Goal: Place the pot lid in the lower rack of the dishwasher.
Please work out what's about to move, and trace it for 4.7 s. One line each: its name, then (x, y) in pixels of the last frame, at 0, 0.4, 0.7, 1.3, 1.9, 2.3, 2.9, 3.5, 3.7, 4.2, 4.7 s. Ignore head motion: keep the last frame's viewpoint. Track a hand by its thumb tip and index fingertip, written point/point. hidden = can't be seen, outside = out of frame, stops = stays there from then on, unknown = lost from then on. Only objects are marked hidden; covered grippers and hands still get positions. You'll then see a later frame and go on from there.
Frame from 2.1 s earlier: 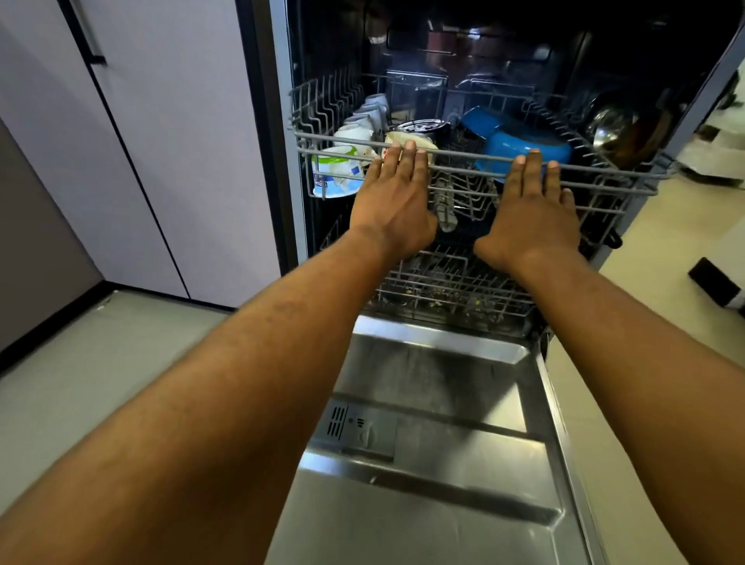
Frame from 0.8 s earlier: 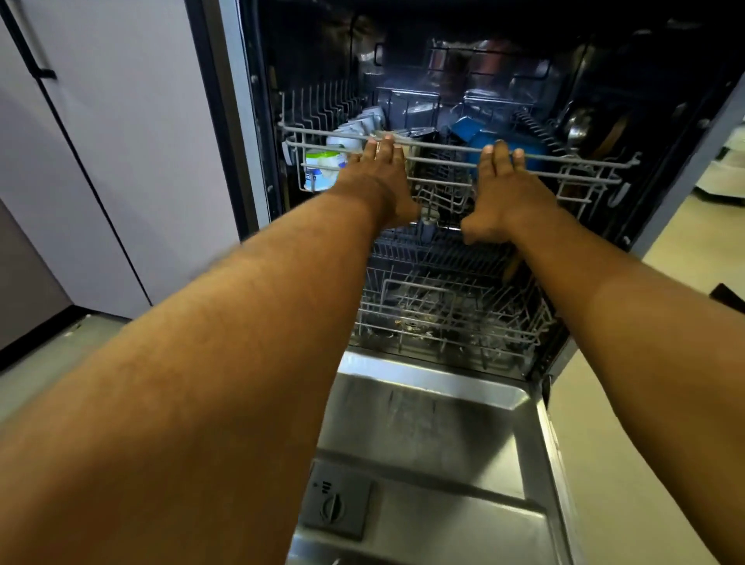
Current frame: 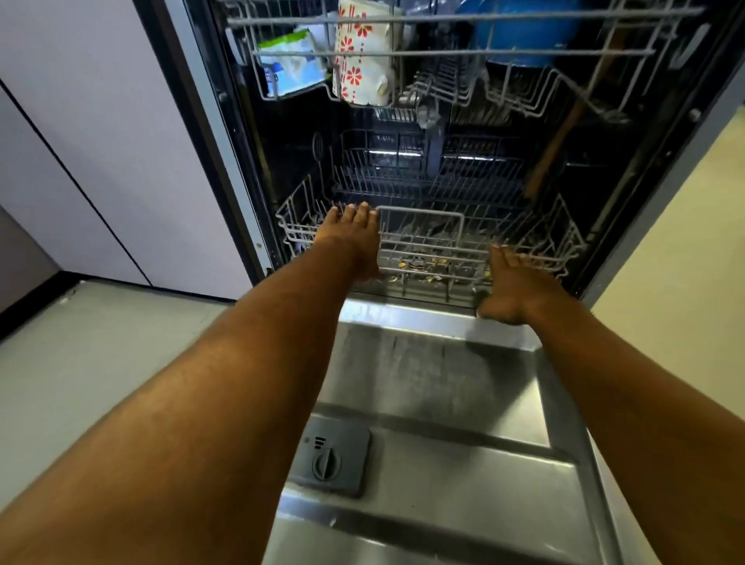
lower wire dishwasher rack: (428, 215) (426, 224) (416, 234) (406, 286) (409, 294) (393, 328) (369, 404) (385, 397) stops
left hand: (377, 266)/(372, 205) (378, 278)/(367, 225) (363, 295)/(358, 241) (339, 344)/(333, 327) (310, 391)/(314, 368) (223, 559)/(278, 488) outside outside unknown
right hand: (479, 307)/(493, 240) (477, 311)/(494, 242) (475, 318)/(496, 270) (485, 391)/(505, 364) (507, 400)/(506, 389) outside/(512, 562) outside outside unknown

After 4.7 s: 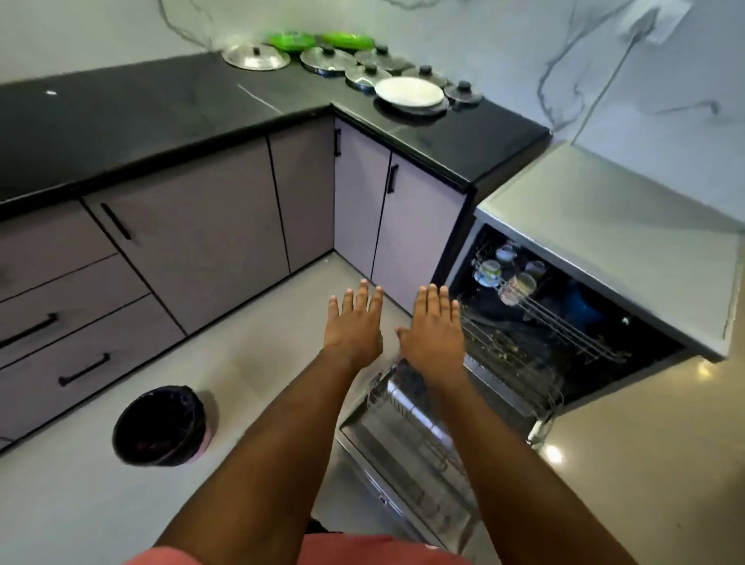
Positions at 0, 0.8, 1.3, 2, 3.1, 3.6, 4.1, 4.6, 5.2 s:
steel pot lid: (256, 57) (256, 57) (256, 57) (256, 57) (257, 51) (270, 57) (289, 75) (298, 97) (350, 112)
left hand: (375, 326)/(374, 282) (294, 168)/(292, 127) (325, 142)/(330, 113) (299, 95)/(301, 74) (260, 102)/(246, 81) (260, 103)/(243, 82) (263, 104)/(242, 91) (274, 121)/(258, 111) (305, 120)/(295, 108)
right hand: (398, 321)/(427, 282) (310, 163)/(337, 128) (346, 136)/(369, 112) (325, 86)/(342, 64) (265, 71)/(266, 67) (274, 78)/(273, 78) (292, 108)/(287, 100) (307, 122)/(301, 115) (368, 125)/(374, 126)

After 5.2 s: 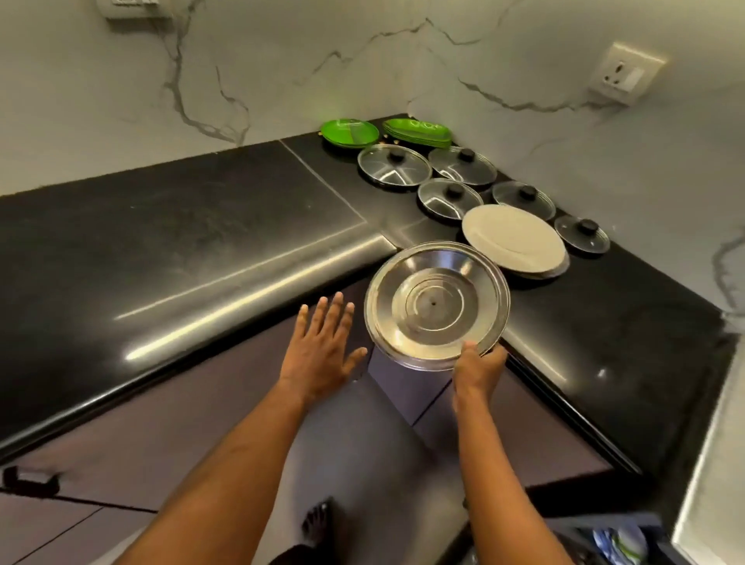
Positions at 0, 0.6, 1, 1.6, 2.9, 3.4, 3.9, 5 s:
steel pot lid: (436, 305) (430, 482) outside outside outside outside outside outside
left hand: (366, 348)/(348, 302) (358, 560)/(343, 462) outside outside outside outside outside outside
right hand: (470, 343)/(479, 343) (484, 541)/(489, 541) outside outside outside outside outside outside

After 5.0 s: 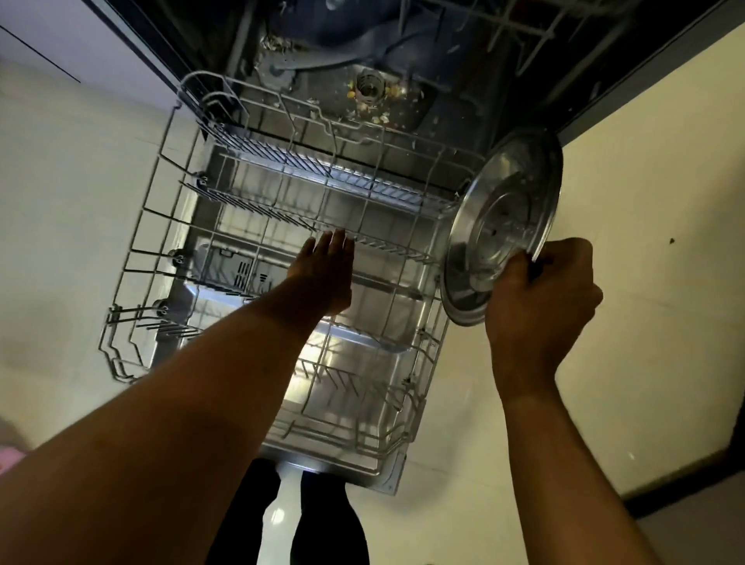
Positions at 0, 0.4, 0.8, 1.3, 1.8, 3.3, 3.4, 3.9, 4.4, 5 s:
steel pot lid: (502, 225) (487, 220) (451, 215) (447, 219) (436, 225) (481, 214) (477, 217) (463, 221) (448, 221) (446, 318)
left hand: (344, 280)/(347, 231) (352, 270)/(352, 220) (344, 273)/(343, 227) (319, 280)/(320, 233) (287, 303)/(289, 253) (317, 309)/(322, 260) (316, 309)/(322, 258) (318, 307)/(322, 258) (319, 305)/(324, 257) (287, 374)/(302, 322)
right hand: (524, 248)/(536, 253) (507, 234)/(520, 235) (456, 235)/(473, 232) (451, 241)/(476, 236) (429, 277)/(469, 257) (484, 239)/(514, 231) (481, 238)/(511, 230) (460, 245)/(491, 235) (435, 256)/(472, 241) (441, 365)/(465, 360)

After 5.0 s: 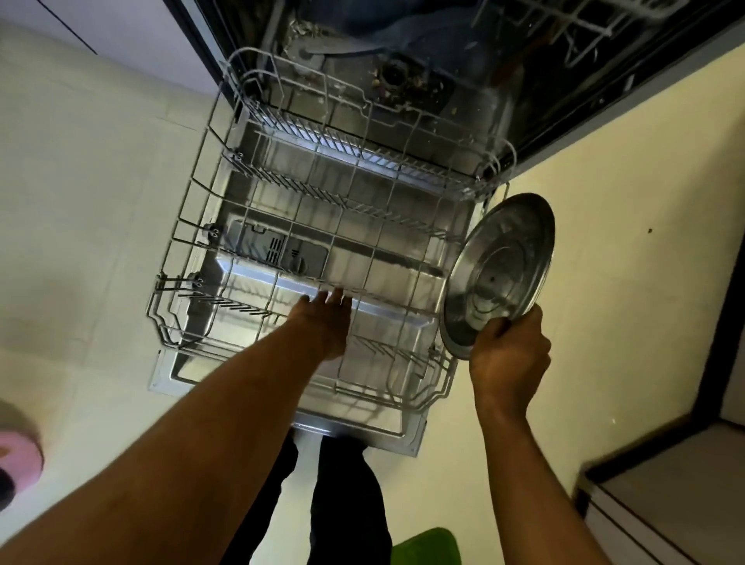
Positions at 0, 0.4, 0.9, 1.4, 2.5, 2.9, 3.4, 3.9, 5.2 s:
steel pot lid: (497, 275) (478, 359) (466, 364) (454, 352) outside hidden hidden hidden hidden
left hand: (338, 335)/(347, 289) (328, 381)/(329, 346) (337, 413)/(338, 357) (335, 418)/(341, 359) outside unknown
right hand: (496, 314)/(514, 310) (484, 407)/(499, 396) (481, 409)/(493, 398) (457, 392)/(462, 386) (15, 559)/(94, 412) unknown

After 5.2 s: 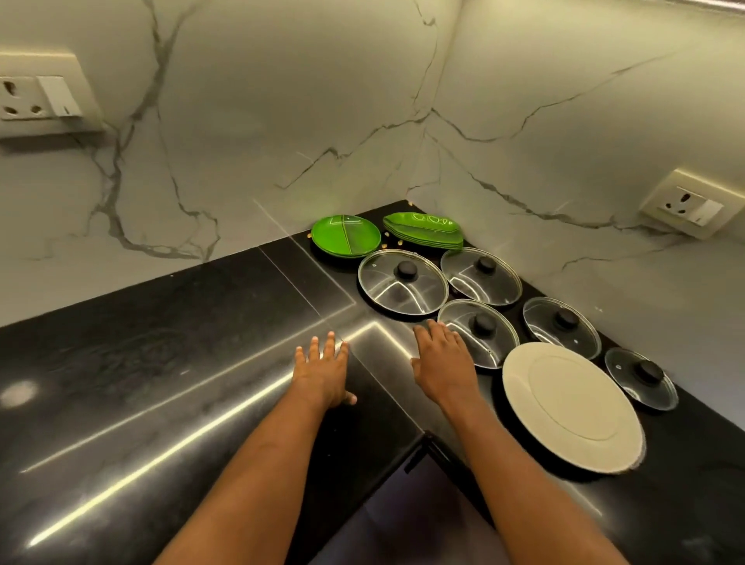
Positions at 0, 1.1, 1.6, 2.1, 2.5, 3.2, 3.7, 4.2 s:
glass lid with black knob: (403, 282) (407, 278) (414, 263) (428, 290) (408, 337) (459, 532) outside outside
left hand: (354, 396)/(343, 335) (364, 380)/(359, 311) (365, 380)/(359, 312) (369, 366)/(341, 316) (350, 376)/(329, 330) outside/(346, 512) outside unknown
right hand: (412, 354)/(416, 323) (390, 310)/(377, 298) (418, 288)/(416, 290) (465, 294)/(477, 274) (436, 371)/(451, 353) outside outside unknown

